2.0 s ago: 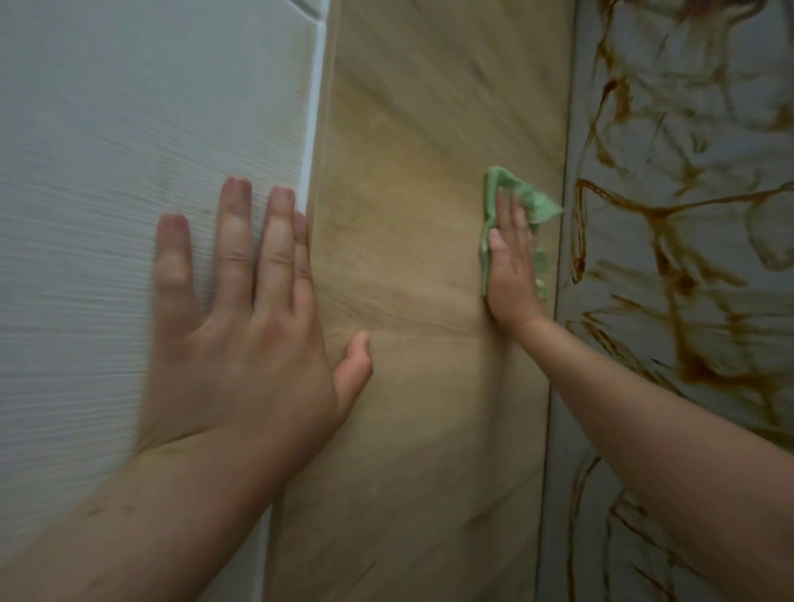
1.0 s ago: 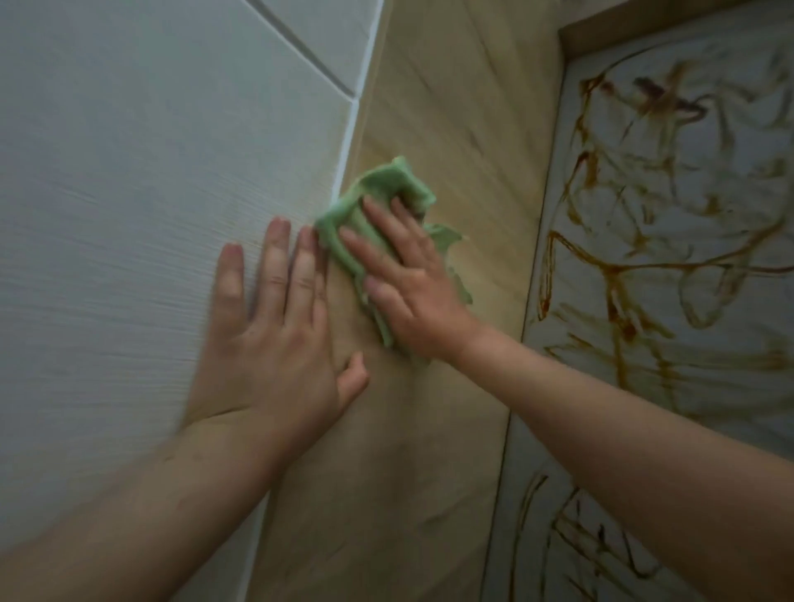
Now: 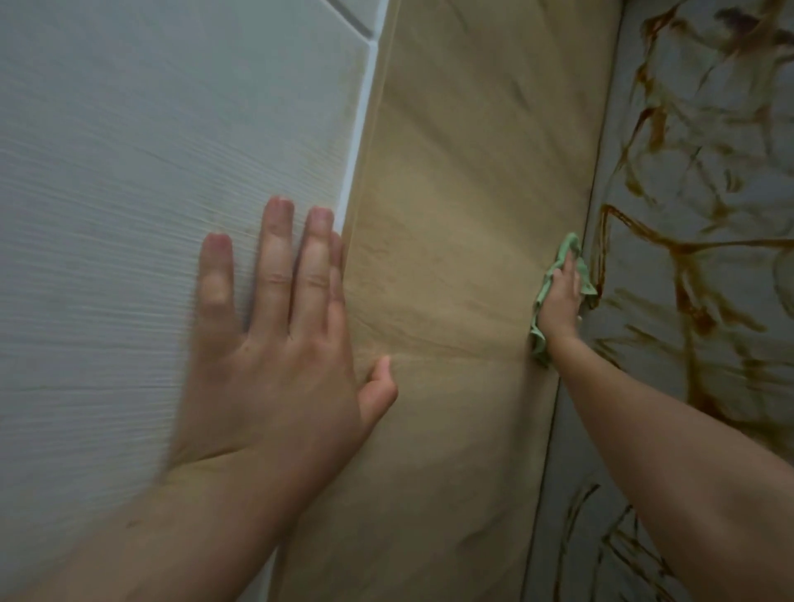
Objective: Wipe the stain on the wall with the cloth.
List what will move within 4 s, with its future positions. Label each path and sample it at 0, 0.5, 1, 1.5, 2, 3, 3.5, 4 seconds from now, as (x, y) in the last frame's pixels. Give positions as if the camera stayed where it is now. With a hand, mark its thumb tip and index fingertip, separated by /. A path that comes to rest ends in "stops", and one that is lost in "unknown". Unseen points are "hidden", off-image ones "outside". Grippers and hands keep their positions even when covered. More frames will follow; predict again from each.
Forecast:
green cleaning cloth: (561, 288) (470, 137) (504, 379) hidden hidden hidden hidden hidden
left hand: (388, 342)/(321, 221) (378, 341)/(306, 225) (354, 429)/(324, 336) unknown
right hand: (560, 270)/(568, 250) (444, 131)/(464, 74) (511, 307)/(462, 338) unknown

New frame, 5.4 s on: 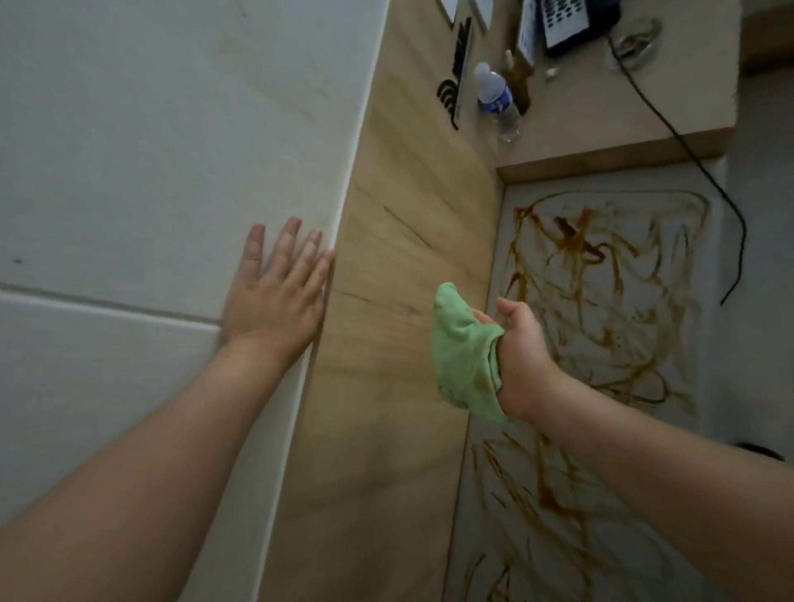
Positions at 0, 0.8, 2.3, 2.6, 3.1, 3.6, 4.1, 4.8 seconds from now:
green cleaning cloth: (466, 354) (415, 308) (448, 319) (473, 318) (458, 398) (449, 305) (481, 287) (437, 242)
left hand: (321, 283)/(327, 245) (328, 286)/(331, 242) (336, 282)/(330, 238) (335, 278)/(322, 237) (338, 283)/(329, 239) (330, 278)/(327, 235) (334, 278)/(329, 231) (339, 277)/(329, 235)
right hand: (497, 304)/(454, 309) (405, 300)/(419, 275) (438, 316)/(450, 298) (469, 315)/(478, 303) (457, 383)/(469, 382) (439, 303)/(453, 285) (478, 273)/(483, 278) (424, 244)/(434, 220)

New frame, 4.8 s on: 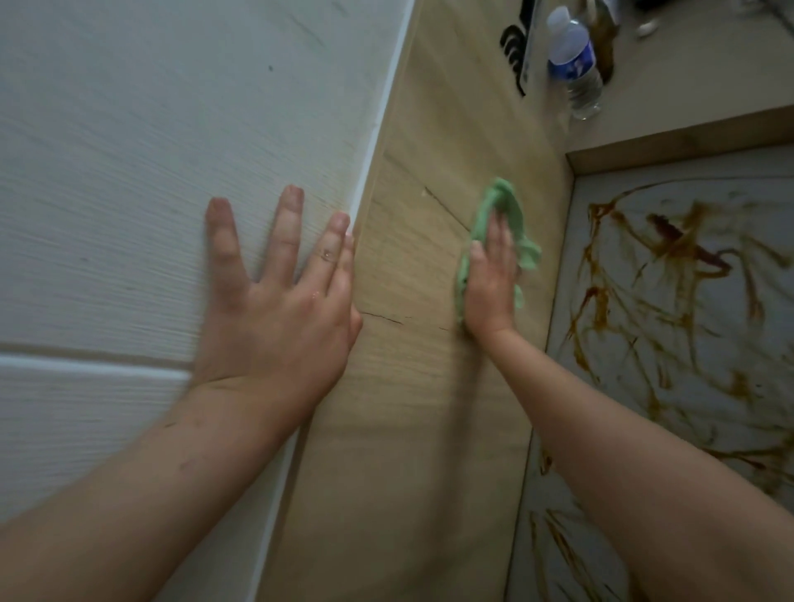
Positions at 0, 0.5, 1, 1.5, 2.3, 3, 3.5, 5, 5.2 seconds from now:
green cleaning cloth: (498, 242) (437, 124) (416, 225) (454, 153) (468, 23) outside outside (533, 128) (555, 155)
left hand: (354, 288)/(343, 223) (344, 284)/(336, 223) (352, 289)/(342, 224) (363, 134)/(348, 112) outside outside outside (417, 19)/outside (414, 21)/outside
right hand: (480, 244)/(494, 213) (405, 127)/(420, 77) (377, 251)/(389, 197) (426, 158)/(450, 118) (441, 16)/outside outside outside (518, 123)/(533, 107) (548, 144)/(558, 136)

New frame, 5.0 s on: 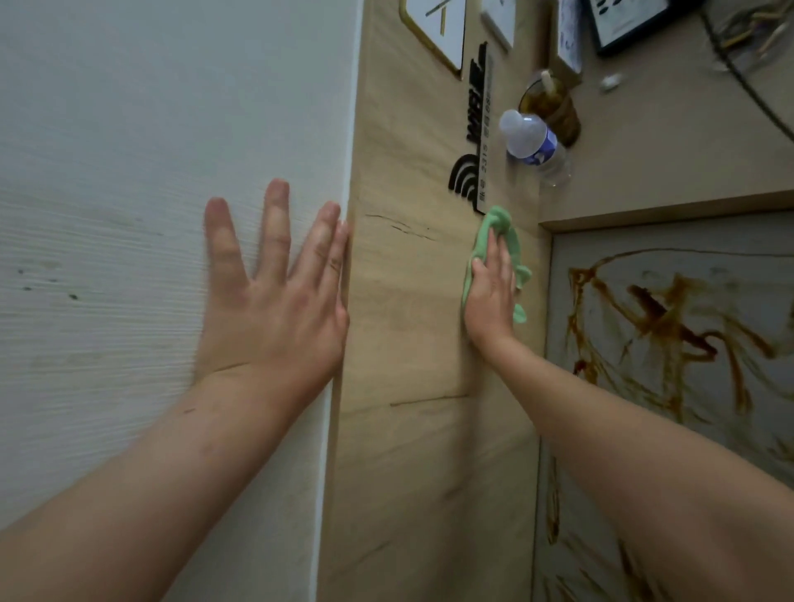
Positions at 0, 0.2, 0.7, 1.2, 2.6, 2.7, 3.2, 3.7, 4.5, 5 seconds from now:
green cleaning cloth: (496, 257) (526, 251) (531, 324) (515, 307) (522, 350) (490, 391) (543, 364) (437, 323) (393, 527) outside
left hand: (347, 288)/(339, 207) (345, 287)/(339, 208) (349, 287)/(339, 212) (348, 288)/(342, 209) (346, 286)/(339, 210) (346, 289)/(338, 212) (353, 289)/(345, 213) (347, 288)/(341, 207) (277, 517)/(265, 423) outside
right hand: (480, 259)/(494, 228) (516, 245)/(527, 226) (520, 312)/(534, 297) (503, 303)/(515, 278) (508, 349)/(522, 326) (465, 397)/(483, 358) (534, 363)/(542, 351) (405, 340)/(418, 283) (351, 535)/(382, 471) outside

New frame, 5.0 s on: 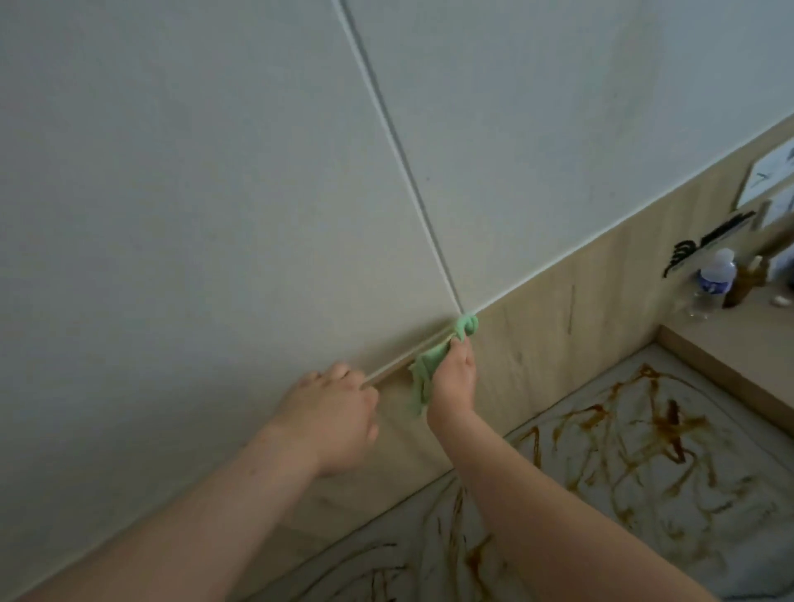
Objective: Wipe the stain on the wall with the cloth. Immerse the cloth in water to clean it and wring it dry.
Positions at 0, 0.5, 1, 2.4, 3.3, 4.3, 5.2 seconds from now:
green cleaning cloth: (439, 357) outside outside hidden hidden hidden hidden
left hand: (374, 413)/(363, 401) outside unknown
right hand: (454, 342)/(444, 332) outside unknown

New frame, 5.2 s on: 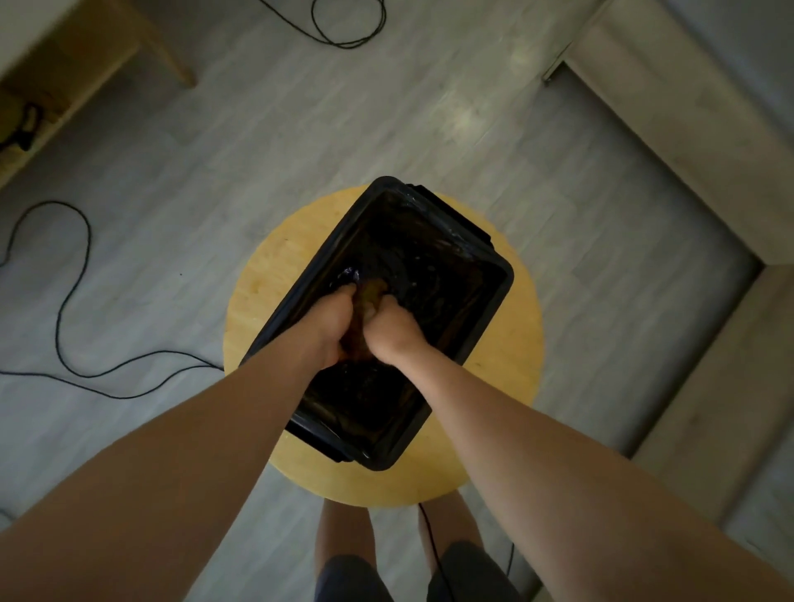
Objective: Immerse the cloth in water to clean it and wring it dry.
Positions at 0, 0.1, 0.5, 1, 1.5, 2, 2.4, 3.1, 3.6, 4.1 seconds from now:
green cleaning cloth: (367, 304) (359, 312) (377, 327) (362, 291) (378, 317) (360, 293) (390, 305) (366, 318) (361, 302) (376, 312)
left hand: (356, 284)/(377, 303) (359, 288)/(380, 304) (380, 287)/(395, 305) (352, 294)/(375, 307) (365, 307)/(383, 309) (349, 294)/(370, 301) (372, 281)/(385, 300) (355, 304)/(373, 298) (358, 280)/(383, 294) (367, 301)/(383, 303)
right hand: (368, 303)/(375, 303) (355, 300)/(350, 312) (397, 273)/(395, 300) (352, 300)/(352, 326) (392, 263)/(406, 268) (352, 306)/(346, 336) (405, 280)/(416, 278) (360, 277)/(366, 304) (363, 299)/(365, 313) (390, 260)/(400, 279)

